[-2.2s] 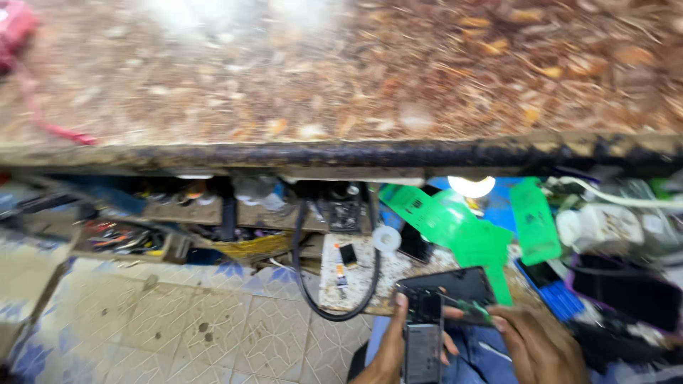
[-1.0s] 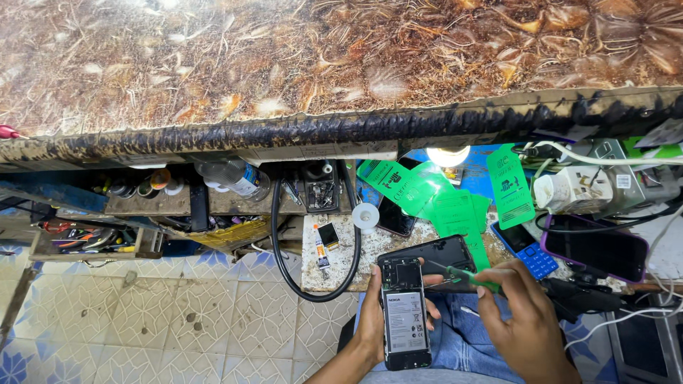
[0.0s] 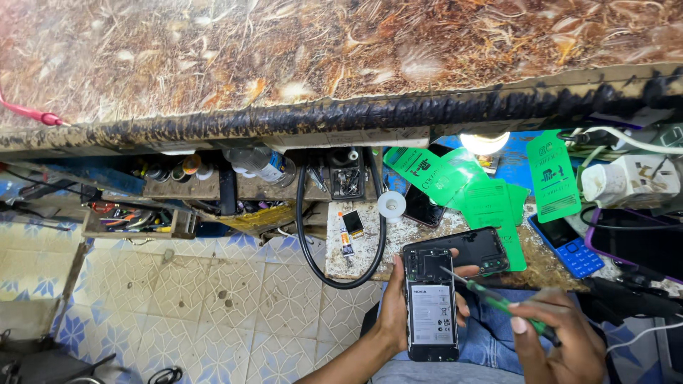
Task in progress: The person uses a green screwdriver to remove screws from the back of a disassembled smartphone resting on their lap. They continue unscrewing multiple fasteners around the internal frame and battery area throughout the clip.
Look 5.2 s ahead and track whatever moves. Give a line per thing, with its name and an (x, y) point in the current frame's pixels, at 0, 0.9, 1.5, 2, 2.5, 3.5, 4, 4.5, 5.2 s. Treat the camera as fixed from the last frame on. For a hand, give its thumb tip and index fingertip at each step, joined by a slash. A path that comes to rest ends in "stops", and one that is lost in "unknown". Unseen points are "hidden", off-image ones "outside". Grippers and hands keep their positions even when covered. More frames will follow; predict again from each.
green screwdriver: (499, 304) (481, 295) (481, 286) (472, 285) (477, 289) (481, 287) (502, 276) (510, 279) (506, 280)
left hand: (396, 262)/(459, 256) (403, 271)/(462, 260) (418, 275)/(446, 253) (408, 270)/(444, 251) (410, 269)/(447, 256) (410, 268)/(461, 262) (395, 263)/(453, 255) (394, 260)/(456, 256) (393, 259)/(451, 249)
right hand: (522, 319)/(516, 312) (499, 313)/(489, 302) (502, 297)/(489, 283) (488, 314)/(473, 304) (503, 305)/(489, 284) (500, 310)/(494, 298) (509, 294)/(505, 284) (526, 295)/(520, 288) (519, 294)/(513, 288)

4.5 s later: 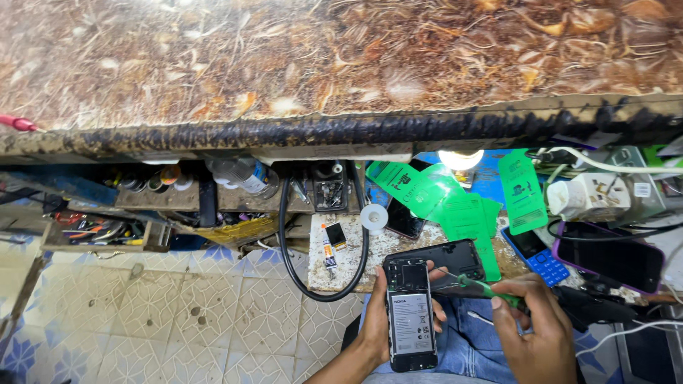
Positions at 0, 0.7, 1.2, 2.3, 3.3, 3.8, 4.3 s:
green screwdriver: (488, 290) (484, 291) (442, 306) (446, 307) (455, 311) (445, 306) (447, 305)
small black plastic motherboard cover: (408, 276) (404, 274) (407, 278) (415, 284) (413, 284) (415, 286) (419, 287)
left hand: (377, 272)/(436, 268) (376, 272)/(431, 262) (379, 273)/(435, 264) (388, 281)/(438, 268) (395, 285)/(421, 263) (395, 286)/(427, 264) (396, 284)/(435, 269)
right hand: (502, 306)/(497, 299) (496, 304)/(490, 298) (462, 327)/(455, 315) (469, 328)/(462, 316) (470, 326)/(463, 309) (470, 332)/(455, 319) (474, 332)/(459, 315)

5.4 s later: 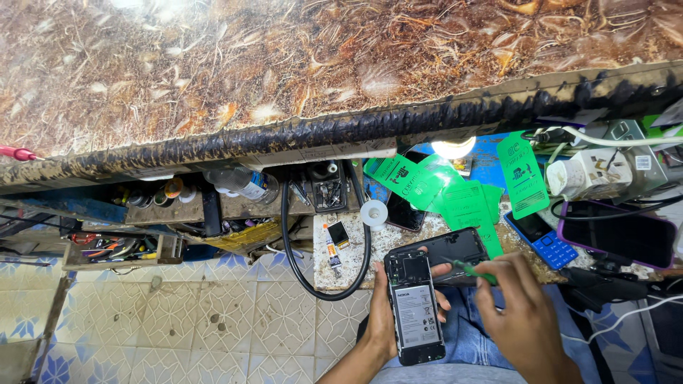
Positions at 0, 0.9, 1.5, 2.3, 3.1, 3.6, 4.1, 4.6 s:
green screwdriver: (475, 272) (463, 287) (453, 287) (457, 287) (457, 285) (459, 285) stops
small black plastic motherboard cover: (409, 269) (416, 274) (420, 277) stops
left hand: (376, 269)/(440, 264) (384, 272)/(445, 262) (388, 274)/(447, 264) (401, 276)/(438, 262) (399, 272)/(436, 260) stops
right hand: (484, 288)/(480, 278) (481, 306)/(474, 294) (474, 310)/(468, 298) (471, 308)/(458, 292) (475, 309)/(462, 291) (477, 305)/(469, 281) (471, 304)/(469, 282) (476, 299)/(471, 278)

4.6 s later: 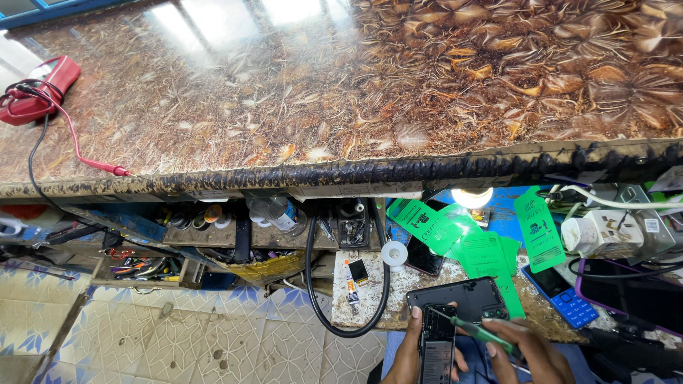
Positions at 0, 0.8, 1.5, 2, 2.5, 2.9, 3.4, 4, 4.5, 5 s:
small black plastic motherboard cover: (439, 322) (437, 320) (427, 314) (432, 317) (433, 319) (437, 322) stops
left hand: (417, 314)/(457, 311) (410, 312)/(459, 316) (400, 309)/(457, 307) (404, 313)/(456, 302) (405, 316)/(457, 303) (410, 328)/(455, 307) (418, 328)/(450, 305) (413, 323)/(456, 310) (413, 324)/(461, 316) (414, 317)/(459, 310)
right hand: (492, 348)/(488, 327) (493, 349)/(486, 337) (499, 346)/(494, 334) (503, 350)/(498, 339) (505, 350)/(498, 341) (509, 355)/(502, 341) (505, 369)/(487, 335) (511, 361)/(500, 343) (507, 356)/(503, 339) (505, 356)/(501, 347)

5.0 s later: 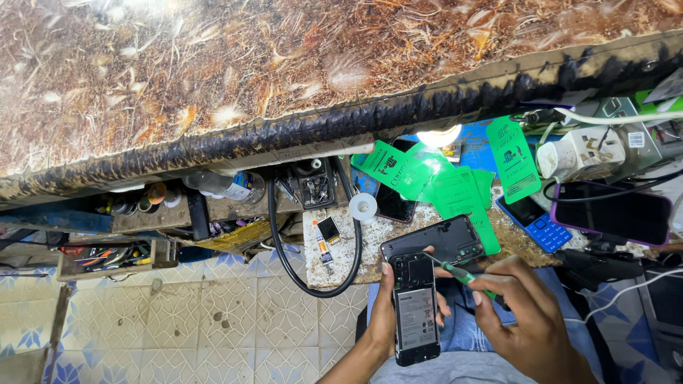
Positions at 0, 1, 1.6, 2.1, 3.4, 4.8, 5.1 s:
green screwdriver: (466, 277) (461, 279) (461, 277) (465, 278) (483, 268) hidden (447, 249)
small black plastic motherboard cover: (413, 271) (412, 270) (413, 270) (414, 271) (399, 260) (414, 264) (430, 238)
left hand: (385, 270)/(433, 253) (382, 271)/(433, 254) (383, 270)/(433, 254) (387, 275)/(431, 254) (370, 261)/(425, 246) (385, 276)/(453, 320) (379, 270)/(456, 282)
right hand: (480, 300)/(475, 290) (475, 303)/(470, 293) (476, 300)/(472, 290) (484, 294)/(476, 279) (485, 288)/(484, 277) (455, 289)/(418, 258) (452, 257)/(437, 228)

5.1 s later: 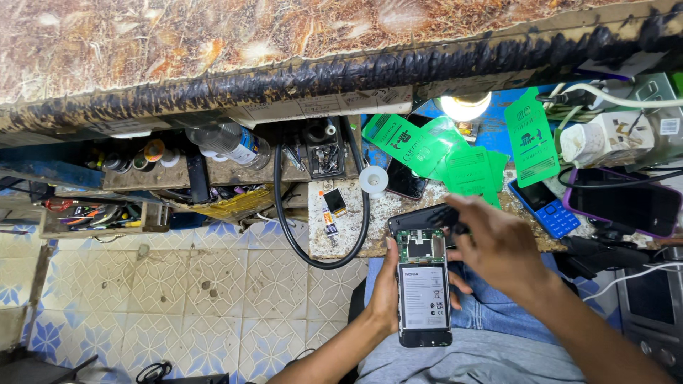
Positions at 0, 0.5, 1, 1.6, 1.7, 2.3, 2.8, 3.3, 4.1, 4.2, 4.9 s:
opened Nokia smartphone: (423, 288) (420, 284) (421, 285) (421, 289) (421, 289) (420, 288) (425, 292) (423, 290) (397, 252) (396, 249) (381, 234)
green screwdriver: (459, 228) (462, 238) (466, 248) (438, 266) (440, 265) (439, 271) (456, 269) (459, 285) (459, 287) (458, 288) (441, 302)
small black plastic motherboard cover: (442, 217) (476, 204) stops
left hand: (388, 245)/(465, 262) (384, 243)/(448, 232) (385, 244)/(458, 267) (394, 244)/(454, 283) (391, 244)/(452, 284) (387, 246)/(440, 241) (394, 249)/(456, 261) (389, 245)/(449, 249) (362, 242)/(417, 219) (365, 245)/(419, 221) (349, 238)/(405, 208)
right hand: (462, 236)/(451, 206) (492, 217)/(483, 187) (447, 257)/(444, 245) (444, 276)/(430, 269) (449, 274)/(432, 267) (447, 288)/(429, 268) (443, 287)/(447, 280) (459, 303)/(434, 279) (441, 298)/(455, 320) (439, 297)/(454, 322) (460, 319)/(453, 308)

